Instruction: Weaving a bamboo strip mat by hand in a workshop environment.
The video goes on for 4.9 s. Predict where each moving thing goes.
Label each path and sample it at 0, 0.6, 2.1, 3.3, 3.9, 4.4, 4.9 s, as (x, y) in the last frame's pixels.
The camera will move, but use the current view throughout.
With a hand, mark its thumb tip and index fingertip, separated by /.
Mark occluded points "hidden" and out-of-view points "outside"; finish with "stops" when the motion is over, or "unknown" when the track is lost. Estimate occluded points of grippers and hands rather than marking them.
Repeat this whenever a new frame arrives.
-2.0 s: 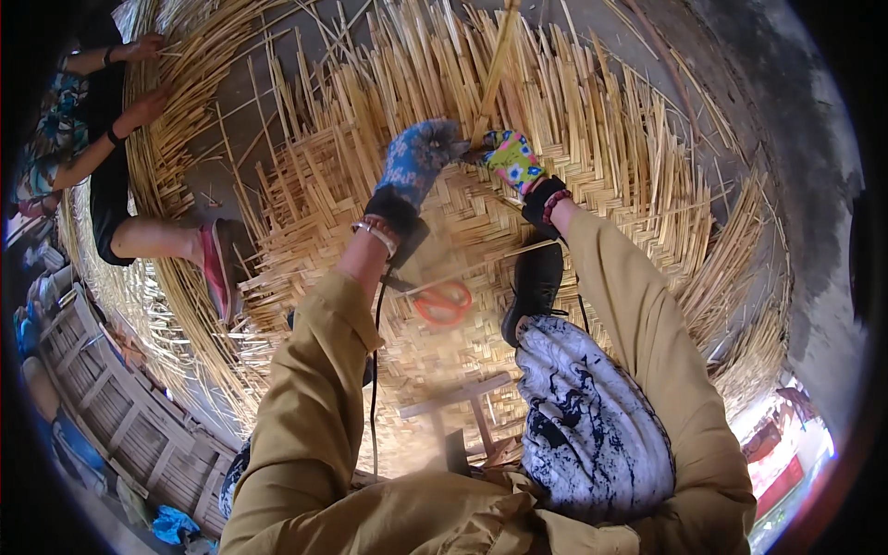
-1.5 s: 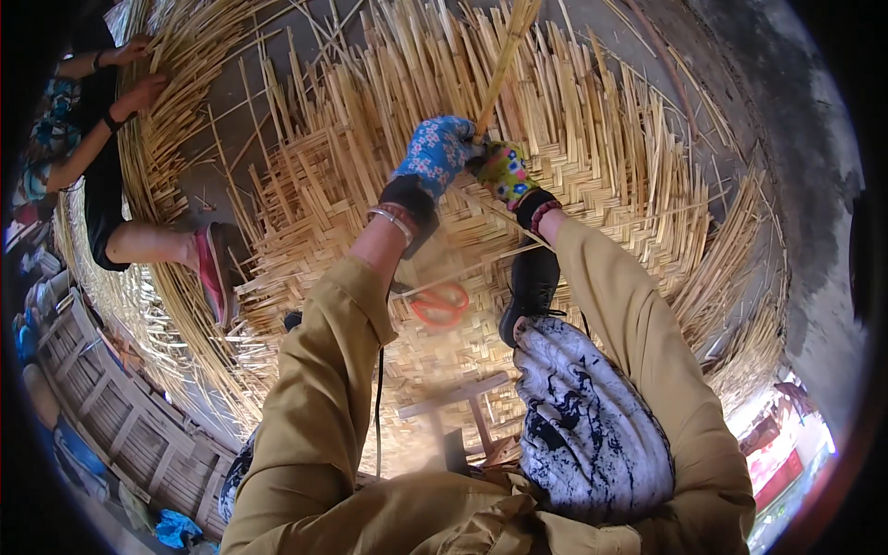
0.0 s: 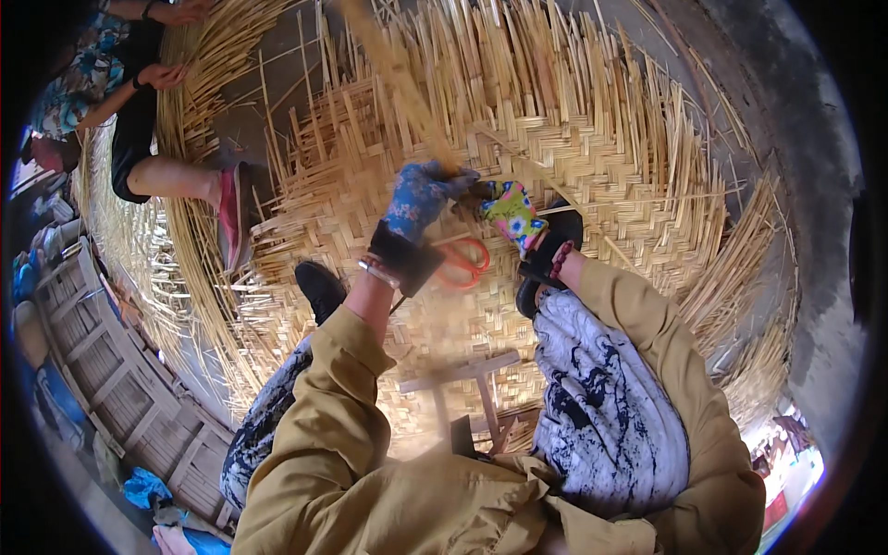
folded bamboo strip: (397, 86) (302, 206) (388, 53) (409, 54) (412, 58) hidden hidden
left hand: (467, 178)/(470, 174) (357, 190)/(359, 188) (478, 104)/(479, 96) (483, 116)/(483, 104) (487, 117)/(487, 109) (502, 124)/(482, 119) (493, 111)/(486, 111)
right hand: (508, 234)/(497, 228) (467, 276)/(458, 262) (503, 252)/(501, 234) (513, 262)/(522, 260) (526, 277)/(531, 268) (530, 279)/(530, 267) (512, 268)/(509, 254)

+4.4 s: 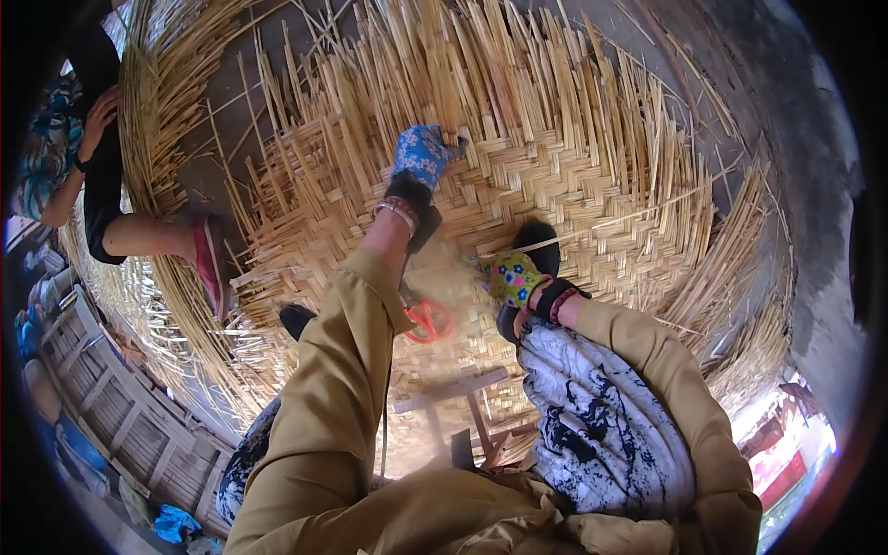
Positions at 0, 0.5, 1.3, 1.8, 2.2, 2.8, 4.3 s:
long bamboo strip: hidden hidden (652, 276) (494, 269) (441, 253) (441, 249) (325, 133)
left hand: (464, 149)/(443, 144) (453, 136)/(446, 136) (400, 303)/(399, 292) (476, 302)/(474, 289) (421, 263)/(424, 244) (424, 247)/(423, 236) (389, 134)/(387, 123)
right hand: (510, 303)/(510, 288) (491, 294)/(488, 277) (546, 290)/(542, 284) (545, 273)/(536, 257) (492, 257)/(489, 242) (477, 245)/(467, 239) (483, 163)/(471, 149)

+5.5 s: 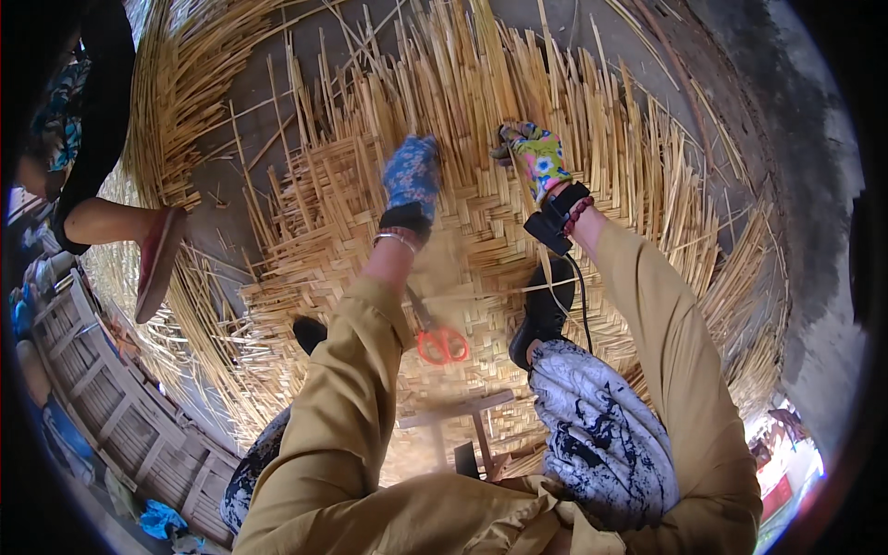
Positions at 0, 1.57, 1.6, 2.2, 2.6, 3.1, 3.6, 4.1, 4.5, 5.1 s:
long bamboo strip: hidden hidden hidden hidden (347, 150) (397, 203) (412, 194) (504, 183) (510, 182) (487, 181)
left hand: (422, 158)/(424, 133) (486, 140)/(482, 129) (486, 140)/(482, 129) (487, 148)/(478, 130) (408, 146)/(403, 126) (376, 200)/(372, 195) (376, 204)/(374, 198) (417, 178)/(398, 161) (407, 180)/(405, 167) (340, 225)/(337, 220)
right hand: (505, 129)/(500, 124) (510, 128)/(509, 123) (509, 129)/(509, 123) (503, 150)/(497, 140) (507, 157)/(510, 154) (518, 171)/(519, 170) (435, 206)/(429, 190) (425, 179)/(435, 162) (438, 171)/(442, 164) (401, 207)/(398, 197)

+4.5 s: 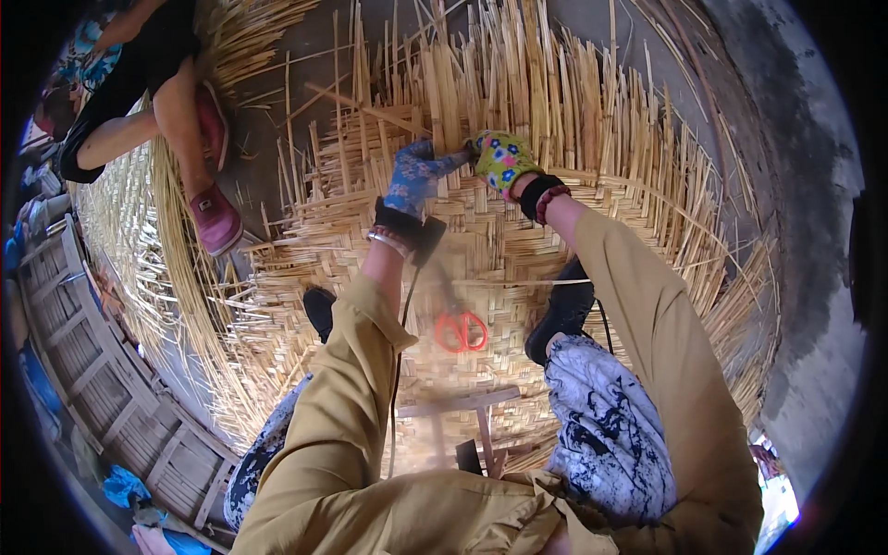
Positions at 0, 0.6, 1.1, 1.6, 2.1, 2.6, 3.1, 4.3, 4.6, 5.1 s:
long bamboo strip: (555, 173) (541, 166) (553, 168) (553, 168) (553, 168) (553, 168) (637, 180) (663, 189) stops
left hand: (458, 155)/(456, 143) (379, 191)/(377, 185) (404, 154)/(390, 138) (412, 143)/(396, 124) (374, 171)/(370, 164) (385, 185)/(380, 171) (494, 199)/(483, 151) (478, 257)/(469, 252) (504, 231)/(493, 235) (454, 306)/(434, 307)
right hand: (482, 154)/(486, 149) (445, 182)/(440, 173) (427, 164)/(427, 160) (431, 165)/(433, 156) (435, 177)/(434, 157) (452, 226)/(430, 187) (543, 164)/(552, 163) (559, 288)/(561, 273) (541, 288)/(541, 278) (526, 289)/(525, 280)

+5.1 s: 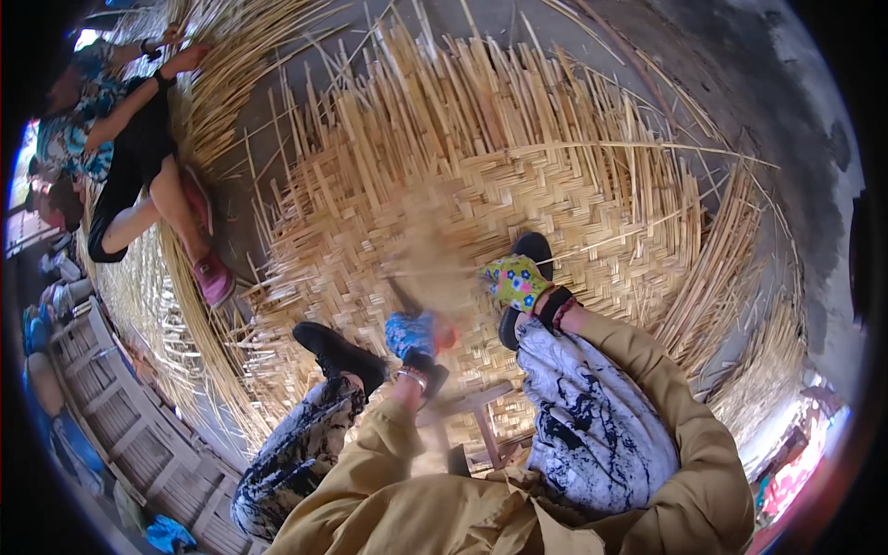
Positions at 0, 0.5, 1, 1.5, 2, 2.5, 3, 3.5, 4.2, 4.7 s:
orange-handled scissors: (427, 322) (435, 336) (527, 237) (586, 248) (582, 213) (570, 250) stops
long bamboo strip: (590, 143) (590, 143) (590, 143) (652, 145) (634, 138) (639, 130) stops
left hand: (427, 315)/(410, 320) (425, 309)/(423, 311) (502, 177)/(508, 176) (538, 153)/(532, 148) (527, 168)/(531, 162) (475, 167)/(469, 159) (471, 154)/(462, 154) (464, 153)/(458, 149) (495, 151)/(494, 137) (520, 150)/(510, 147)
right hand: (492, 286)/(490, 278) (481, 287)/(482, 283) (509, 268)/(502, 234) (558, 249)/(564, 229) (560, 220)/(559, 218) (529, 172)/(525, 156) (509, 135)/(505, 123) (487, 156)/(497, 144) (517, 152)/(520, 142) (533, 134)/(552, 119)

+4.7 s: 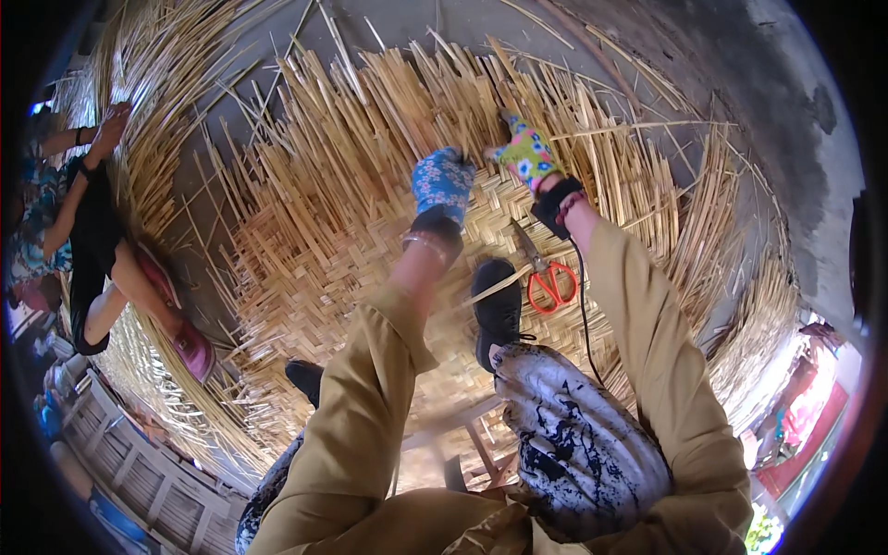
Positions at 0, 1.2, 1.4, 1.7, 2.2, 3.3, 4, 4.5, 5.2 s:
long bamboo strip: (617, 129) (617, 129) (635, 126) (536, 90) (319, 341) (393, 260) (323, 341) (332, 329) (358, 308)
left hand: (471, 165)/(460, 163) (465, 183)/(462, 161) (463, 192)/(462, 170) (453, 210)/(436, 176) (407, 288)/(403, 277) (437, 320)/(431, 300) (396, 295)/(394, 285) (385, 292)/(384, 275) (369, 283)/(358, 262)
right hand: (483, 145)/(503, 121) (489, 169)/(496, 164) (551, 134)/(539, 133) (491, 208)/(483, 192) (479, 277)/(465, 271) (451, 287)/(440, 269) (466, 271)/(456, 269) (486, 221)/(467, 253) (526, 246)/(513, 251)

